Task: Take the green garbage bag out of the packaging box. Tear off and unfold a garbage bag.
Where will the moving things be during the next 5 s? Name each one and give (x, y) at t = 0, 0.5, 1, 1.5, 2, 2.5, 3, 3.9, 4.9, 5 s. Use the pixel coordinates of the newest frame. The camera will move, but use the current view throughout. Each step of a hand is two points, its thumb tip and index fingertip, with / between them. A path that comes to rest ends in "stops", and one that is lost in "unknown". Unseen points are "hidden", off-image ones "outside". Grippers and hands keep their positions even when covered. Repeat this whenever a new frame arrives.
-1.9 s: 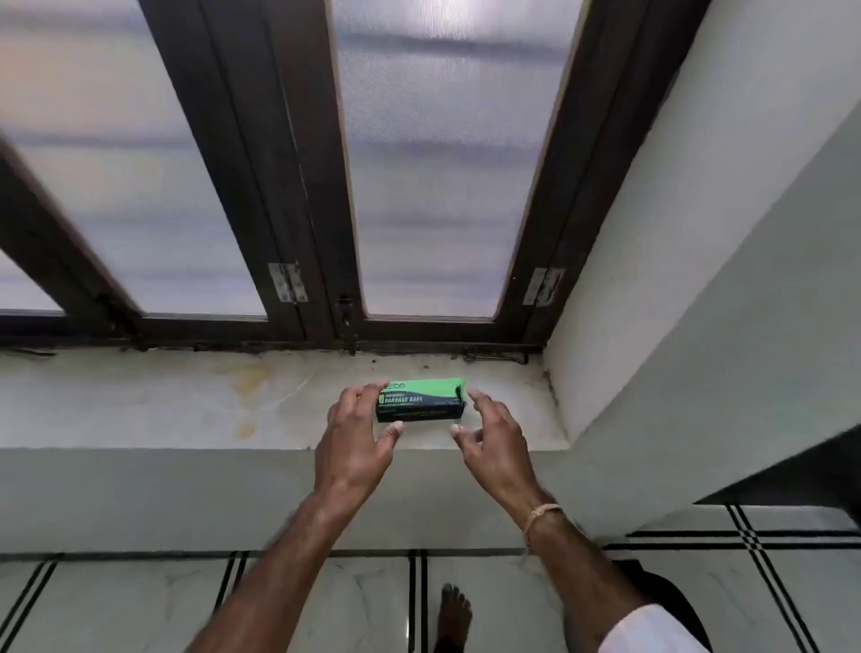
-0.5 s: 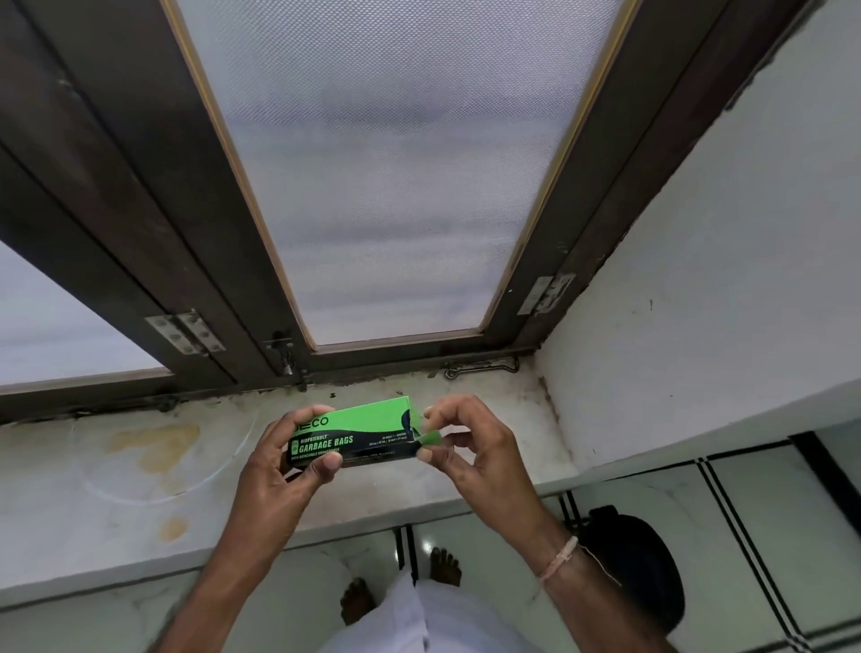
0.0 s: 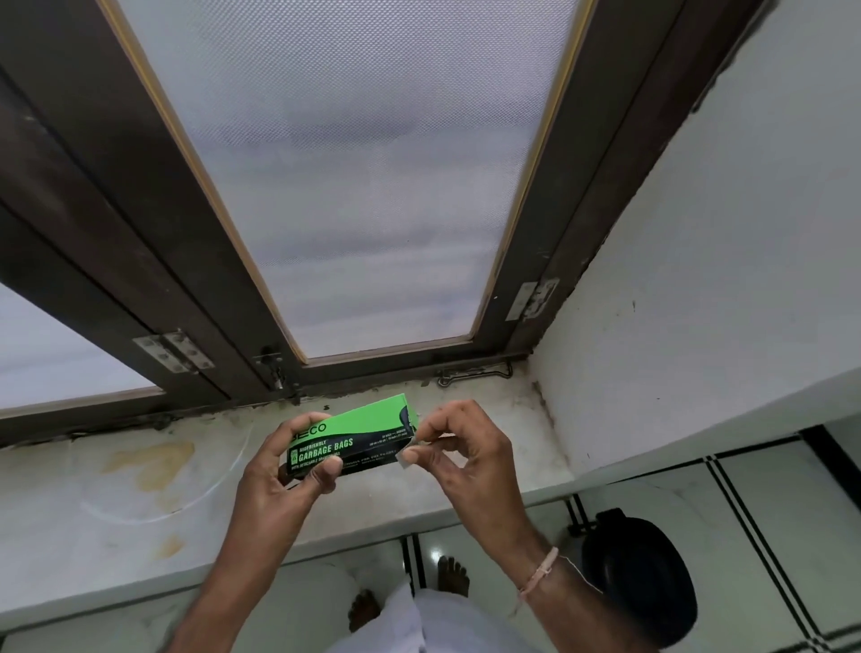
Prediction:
green and black garbage bag box: (350, 436) (356, 429) (373, 399) (366, 413) (343, 432) stops
roll of green garbage bags: hidden hidden hidden (468, 410) (467, 405) (422, 439) (401, 462) (345, 496) (343, 499) (345, 504)
single green garbage bag: hidden hidden hidden hidden hidden hidden (429, 424) (403, 495) (409, 482) (413, 480)
left hand: (341, 461)/(329, 420) (356, 452)/(342, 407) (400, 412)/(387, 363) (392, 438)/(376, 390) (350, 456)/(330, 426) (404, 420)/(414, 412) (382, 422)/(413, 417) (344, 448)/(378, 440) stops
right hand: (404, 444)/(418, 434) (424, 433)/(423, 376) (450, 410)/(443, 373) (472, 409)/(465, 396) (496, 414)/(494, 399) (427, 429)/(428, 428) (434, 405)/(421, 403) (375, 439)/(381, 448) (416, 427)/(404, 423) (424, 419)/(400, 415)

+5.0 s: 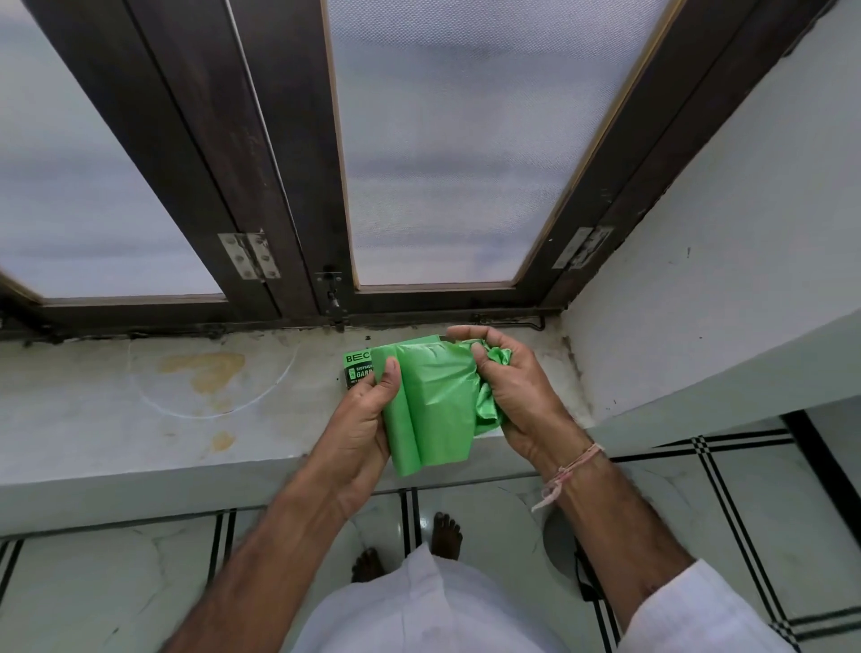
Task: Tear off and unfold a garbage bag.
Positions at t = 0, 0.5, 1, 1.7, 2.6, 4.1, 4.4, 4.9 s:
roll of green garbage bags: (397, 411) (400, 408) (413, 410) (411, 409) (424, 407) (434, 412) (438, 414) (446, 414)
single green garbage bag: (456, 400) (465, 406) (472, 405) (469, 397) (476, 398) stops
left hand: (397, 360)/(426, 359) (402, 358)/(430, 360) (414, 357)/(440, 364) (414, 357)/(437, 362) (421, 355)/(446, 362) (430, 359)/(447, 359) (434, 360)/(447, 364) (443, 358)/(452, 358)
right hand: (472, 347)/(450, 341) (458, 355)/(460, 359) (450, 349)/(443, 361) (455, 338)/(442, 352) (451, 355)/(451, 363) (451, 355)/(450, 353) stops

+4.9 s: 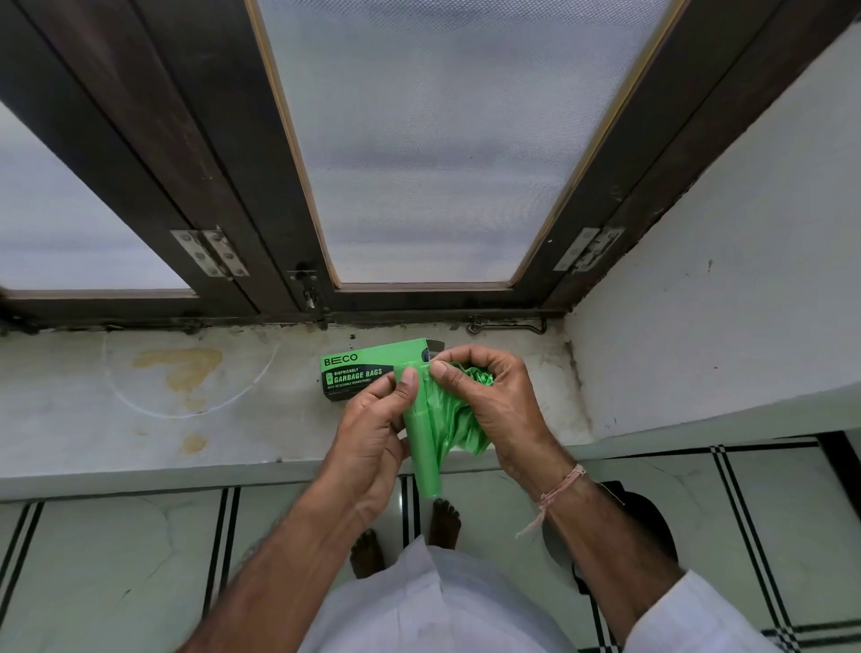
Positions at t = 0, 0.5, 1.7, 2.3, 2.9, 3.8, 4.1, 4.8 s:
green and black garbage bag box: (373, 368) (373, 368) (373, 368) (373, 368) (379, 367) (390, 366) (407, 366) (406, 374)
roll of green garbage bags: (421, 434) (434, 421) (411, 404) (398, 394) (483, 362) (496, 365) (490, 363) hidden
single green garbage bag: (461, 416) (465, 409) (475, 424) (493, 446) (510, 426) (531, 420) (506, 417) (503, 423)
left hand: (419, 373)/(433, 369) (420, 367)/(433, 366) (388, 348)/(405, 349) (367, 350)/(377, 355) (398, 384)/(347, 336) (387, 394)/(377, 345) (407, 394)/(390, 347) (400, 399)/(374, 357)
right hand: (436, 366)/(437, 365) (449, 363)/(450, 369) (467, 373)/(469, 388) (464, 392)/(461, 385) (507, 373)/(505, 354) (516, 370)/(511, 350) (497, 367)/(508, 349) (476, 383)/(478, 353)

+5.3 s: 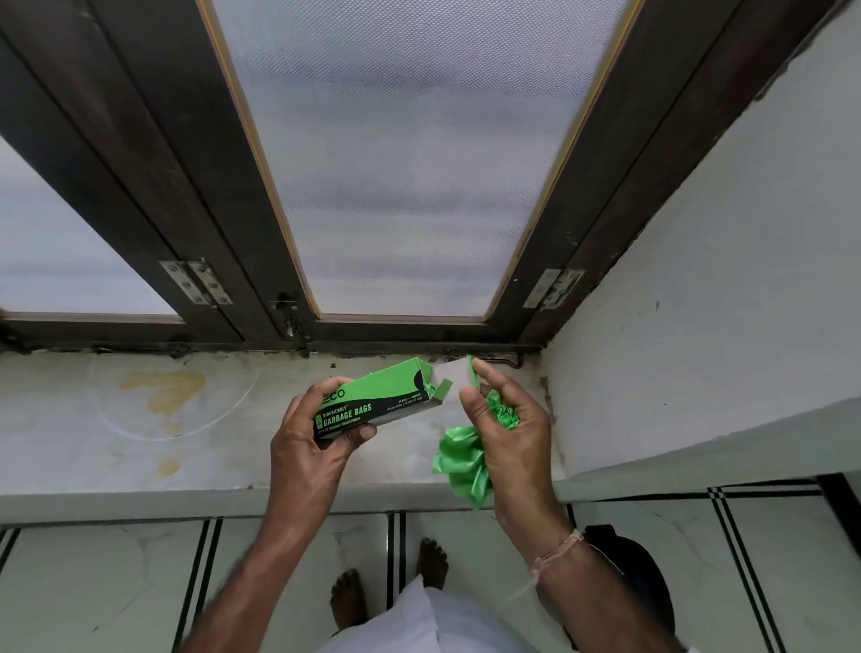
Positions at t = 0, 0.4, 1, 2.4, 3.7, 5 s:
green and black garbage bag box: (375, 400) (376, 399) (380, 412) (384, 419) stops
single green garbage bag: (470, 454) (458, 445) (458, 457) outside outside outside
left hand: (373, 428)/(350, 383) (373, 430)/(356, 383) (378, 433)/(358, 389) outside outside outside
right hand: (465, 389)/(482, 356) (445, 393)/(445, 372) (439, 405)/(442, 385) outside outside outside

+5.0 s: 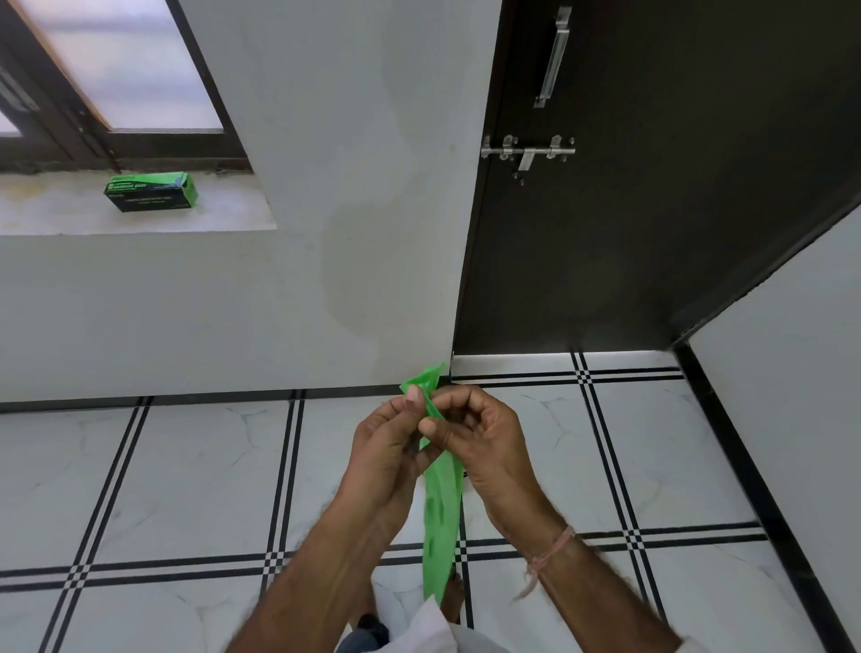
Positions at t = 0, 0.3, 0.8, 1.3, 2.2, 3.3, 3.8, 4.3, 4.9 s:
single green garbage bag: (441, 487) (432, 505) (441, 474) (466, 484) (425, 436) (436, 419) (422, 431) (408, 420) (392, 411)
left hand: (420, 392)/(439, 400) (420, 393)/(442, 399) (347, 411)/(370, 410) (466, 410)/(445, 384) (446, 393)/(438, 411) (406, 391)/(426, 393) (377, 368)/(419, 398) (387, 364)/(406, 407) (345, 384)/(375, 384)
right hand: (424, 425)/(434, 406) (445, 399)/(439, 401) (506, 365)/(490, 371) (475, 343)/(471, 361) (446, 381)/(437, 392) (468, 375)/(452, 385) (448, 364)/(435, 383) (437, 357)/(416, 382) (436, 390)/(425, 383)

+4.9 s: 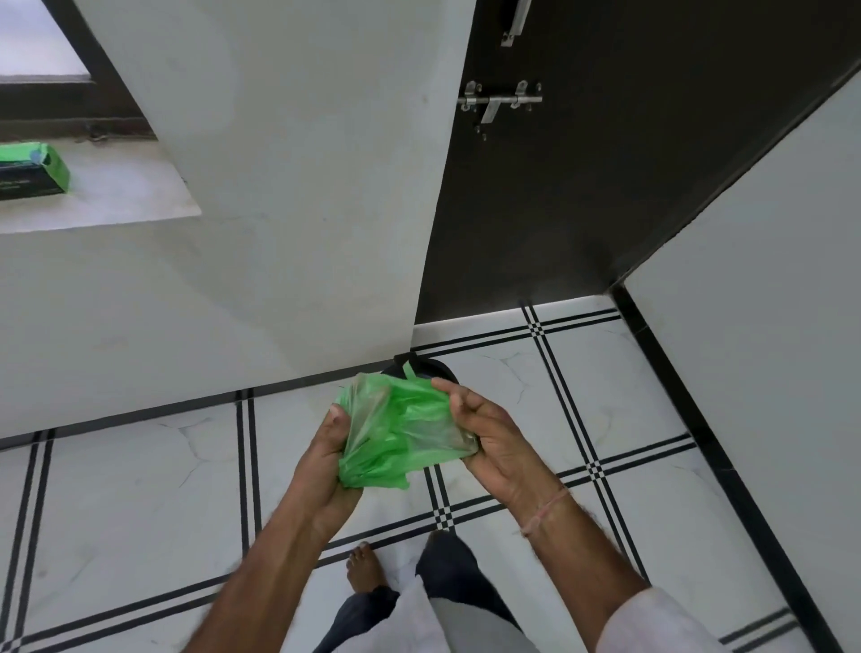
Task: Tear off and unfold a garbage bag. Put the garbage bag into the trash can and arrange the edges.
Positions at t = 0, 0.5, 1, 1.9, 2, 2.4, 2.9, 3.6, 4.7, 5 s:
single green garbage bag: (400, 428) (400, 431) (433, 420) (419, 401) (420, 404) (429, 410) (418, 398) (427, 402) (416, 400) (417, 399)
left hand: (338, 406)/(373, 399) (332, 406)/(377, 410) (424, 425)/(415, 396) (405, 396)/(409, 391) (408, 401)/(415, 394) (411, 399)/(407, 396) (387, 391)/(388, 378) (423, 390)/(417, 382) (376, 367)/(373, 381) (370, 363)/(362, 383)
right hand: (448, 398)/(431, 389) (443, 411)/(443, 379) (463, 398)/(470, 368) (451, 392)/(456, 375) (456, 389)/(461, 371) (445, 400)/(450, 378) (459, 390)/(456, 375) (444, 383)/(440, 378) (448, 373)/(447, 366) (452, 370)/(450, 365)

